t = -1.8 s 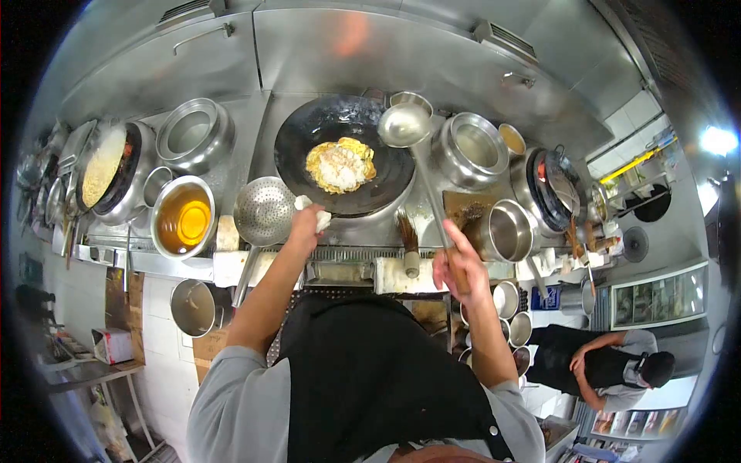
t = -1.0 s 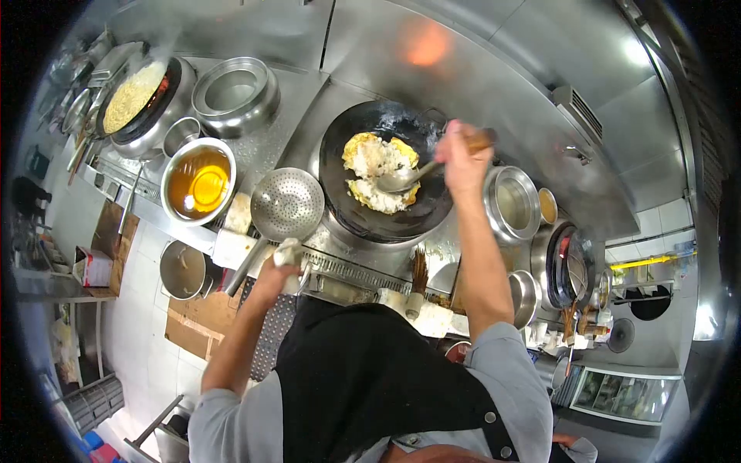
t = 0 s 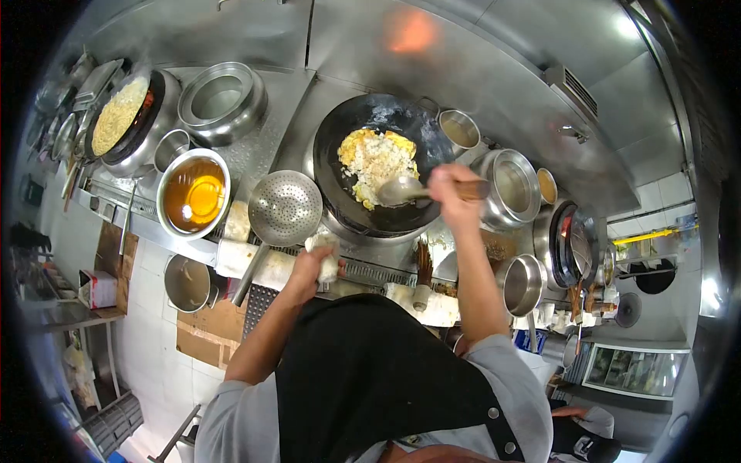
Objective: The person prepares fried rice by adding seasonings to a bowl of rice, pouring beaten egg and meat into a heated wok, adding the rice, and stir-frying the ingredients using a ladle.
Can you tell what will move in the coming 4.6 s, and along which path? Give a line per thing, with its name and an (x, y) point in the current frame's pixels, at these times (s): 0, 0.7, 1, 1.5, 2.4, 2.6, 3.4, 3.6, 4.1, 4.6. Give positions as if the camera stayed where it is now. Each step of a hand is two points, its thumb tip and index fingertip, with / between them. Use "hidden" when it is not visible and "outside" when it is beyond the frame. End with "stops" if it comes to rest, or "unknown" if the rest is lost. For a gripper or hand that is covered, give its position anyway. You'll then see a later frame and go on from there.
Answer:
black wok: (382, 166) (388, 162) (387, 163) (386, 166) (370, 204) (378, 178) (379, 175) (384, 165) stops
metal ladle with wooden handle: (425, 192) (432, 170) (438, 168) (426, 174) (467, 189) (419, 182) (418, 201) (416, 186) (416, 172) (417, 171)
white cloth: (324, 253) (348, 225) (347, 224) (348, 224) (319, 273) (342, 234) (337, 228) (343, 221) stops
left hand: (331, 243)/(338, 245) (356, 216)/(353, 213) (355, 218)/(352, 213) (355, 215)/(353, 216) (336, 256)/(334, 251) (349, 231)/(346, 227) (344, 224)/(345, 220) (351, 214)/(348, 211) stops
right hand: (442, 165)/(442, 183) (453, 145)/(445, 157) (468, 148)/(461, 165) (453, 140)/(447, 155) (549, 123)/(532, 148) (481, 119)/(470, 137) (465, 184)/(456, 202) (454, 168)/(447, 182) (446, 154)/(438, 167) (451, 145)/(442, 156)

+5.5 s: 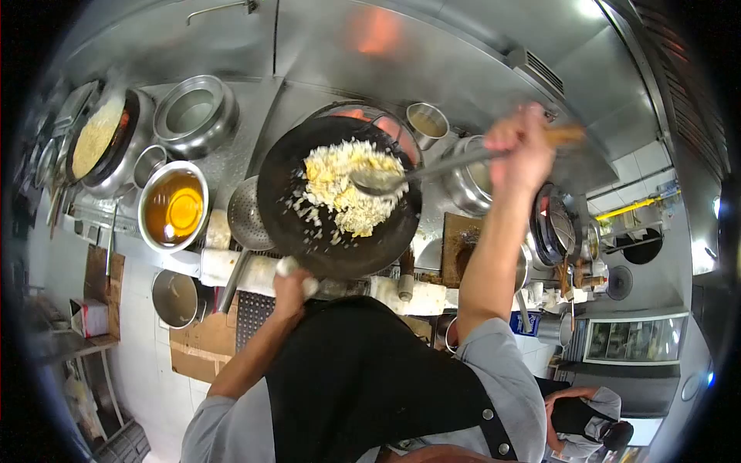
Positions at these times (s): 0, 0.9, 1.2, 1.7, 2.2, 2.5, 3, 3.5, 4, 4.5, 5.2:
black wok: (339, 197) (341, 185) (354, 162) (355, 160) (355, 161) (355, 159) (354, 161) (353, 160) (353, 163) (351, 172) (339, 211)
metal ladle with wooden handle: (442, 167) (436, 174) (401, 181) (389, 178) (379, 175) (378, 166) (377, 154) (385, 150) (383, 175) (386, 157) (397, 237)
white cloth: (296, 275) (298, 262) (319, 221) (322, 219) (322, 219) (322, 218) (321, 219) (321, 217) (319, 223) (310, 241) (299, 294)
left hand: (309, 258)/(309, 254) (310, 248)/(308, 240) (325, 214)/(323, 210) (327, 210)/(324, 207) (327, 209)/(324, 209) (326, 209)/(324, 209) (327, 212)/(325, 208) (328, 210)/(324, 207) (322, 223)/(322, 218) (315, 237)/(314, 232) (307, 290)/(307, 279)
right hand: (527, 106)/(511, 130) (511, 134)/(497, 152) (437, 153)/(431, 167) (414, 170)/(417, 185) (405, 157)/(403, 167) (411, 138)/(407, 150) (416, 119)/(408, 135) (414, 117)/(409, 135) (411, 151)/(407, 171) (439, 111)/(432, 130) (449, 235)/(440, 246)

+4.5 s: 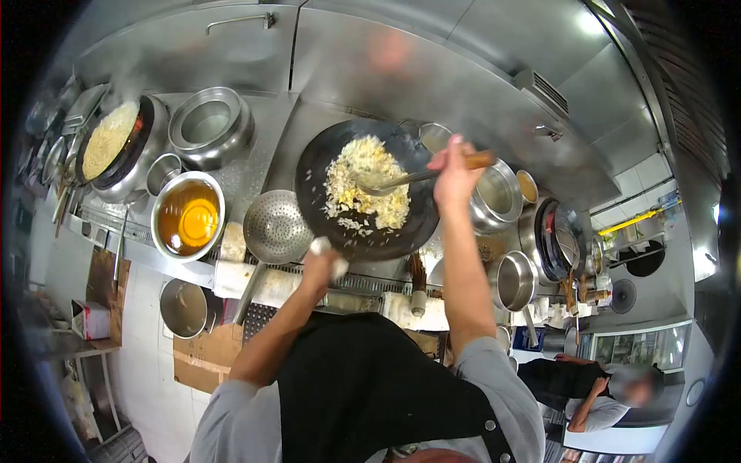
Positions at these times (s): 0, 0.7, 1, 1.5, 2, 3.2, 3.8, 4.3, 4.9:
black wok: (368, 190) (357, 228) (354, 273) (356, 277) stops
metal ladle with wooden handle: (411, 177) (424, 252) (426, 335) (408, 352) (399, 361) (373, 311) (401, 324) (388, 342) (420, 331)
white cloth: (329, 256) (319, 308) (332, 358) (317, 394) hidden (228, 394) (264, 407) (323, 391) (337, 362)
left hand: (334, 253)/(333, 248) (327, 303)/(326, 293) (339, 349)/(338, 345) (320, 386)/(320, 380) (274, 443)/(264, 440) (239, 395)/(232, 388) (271, 403)/(267, 402) (319, 382)/(326, 378) (344, 351)/(343, 351)
right hand: (462, 135)/(454, 152) (471, 250)/(463, 260) (453, 334)/(447, 338) (427, 335)/(424, 342) (410, 373)/(416, 348) (374, 347)/(386, 323) (417, 358)/(420, 332) (417, 369)/(414, 345) (435, 372)/(439, 345)

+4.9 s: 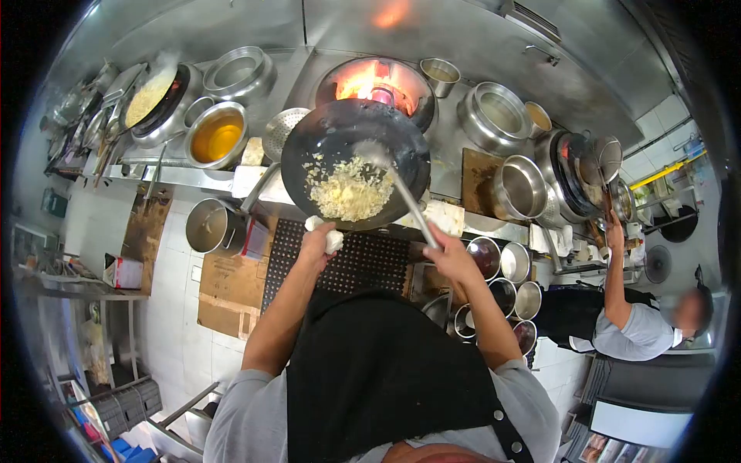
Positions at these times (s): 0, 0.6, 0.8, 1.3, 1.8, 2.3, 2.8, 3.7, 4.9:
black wok: (355, 164) (352, 162) (351, 162) (348, 157) (348, 157) (348, 157) (356, 162) (371, 96) (376, 101)
metal ladle with wooden handle: (406, 196) (377, 171) (377, 179) (313, 122) (228, 144) (232, 131) (387, 162) (390, 96) (323, 67)
white cloth: (325, 234) (321, 231) (321, 230) (314, 230) (247, 275) (245, 270) (319, 226) (336, 123) (315, 132)
left hand: (332, 219)/(334, 223) (328, 218)/(331, 224) (328, 218)/(332, 226) (317, 213)/(324, 227) (249, 267)/(252, 265) (247, 259)/(251, 259) (323, 212)/(326, 218) (342, 116)/(343, 119) (318, 125)/(322, 128)
right hand: (425, 246)/(429, 216) (392, 240)/(398, 207) (388, 232)/(396, 203) (319, 172)/(330, 145) (233, 159)/(236, 149) (246, 139)/(242, 141) (406, 185)/(397, 180) (394, 103)/(394, 106) (327, 91)/(335, 78)

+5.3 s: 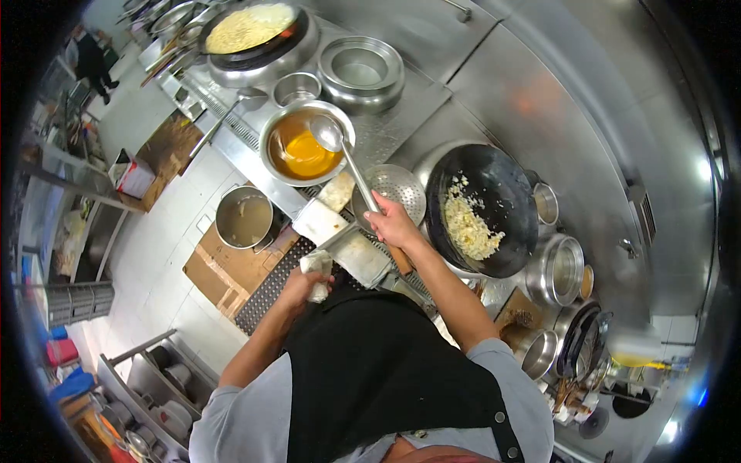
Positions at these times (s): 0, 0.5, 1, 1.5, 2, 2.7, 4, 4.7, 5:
metal ladle with wooden handle: (358, 181) (403, 177) (522, 242) (509, 326) outside outside outside outside outside
white cloth: (317, 274) (328, 267) (403, 287) (345, 302) (343, 371) (342, 438) outside (293, 417) (293, 377)
left hand: (327, 274)/(329, 263) (338, 267)/(339, 256) (399, 300)/(405, 285) (338, 310)/(339, 298) (326, 336)/(334, 328) (334, 439)/(341, 436) outside (288, 421)/(297, 416) (288, 380)/(292, 373)
right hand: (367, 212)/(370, 189) (422, 217)/(414, 210) (500, 270)/(513, 259) (484, 346)/(492, 336) outside outside outside outside outside

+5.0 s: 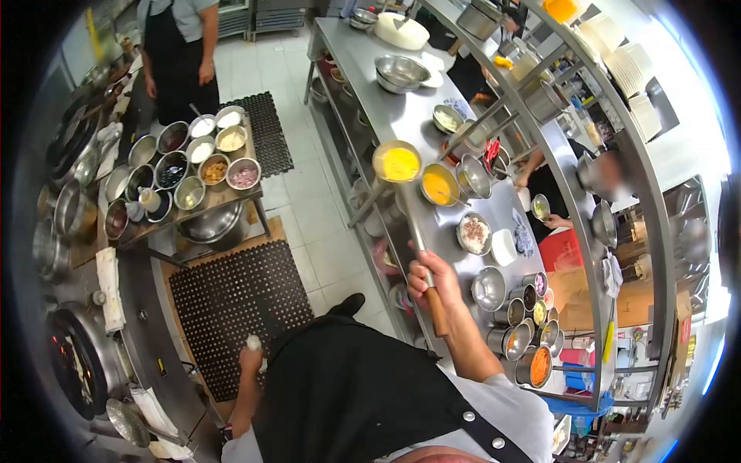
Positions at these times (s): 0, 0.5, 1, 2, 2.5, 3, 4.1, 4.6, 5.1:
metal ladle with wooden handle: (412, 220) (128, 307) (57, 358) (53, 354) (62, 365) (60, 367) (67, 372) (67, 367) (59, 354)
white cloth: (256, 347) (237, 423) (259, 421) (226, 408) (229, 416) (233, 424) (231, 426) (227, 427) (234, 425)
left hand: (262, 348)/(256, 349) (244, 421)/(240, 423) (249, 414)/(255, 412) (222, 403)/(228, 405) (218, 419)/(223, 419) (226, 417)/(234, 421) (226, 421)/(234, 424) (218, 422)/(231, 423) (227, 418)/(236, 421)
right hand: (423, 250)/(414, 244) (152, 314)/(147, 317) (60, 349)/(64, 355) (60, 351)/(57, 348) (71, 366)/(67, 357) (69, 367)/(65, 363) (75, 370)/(72, 367) (75, 367)/(71, 364) (70, 359)/(65, 356)

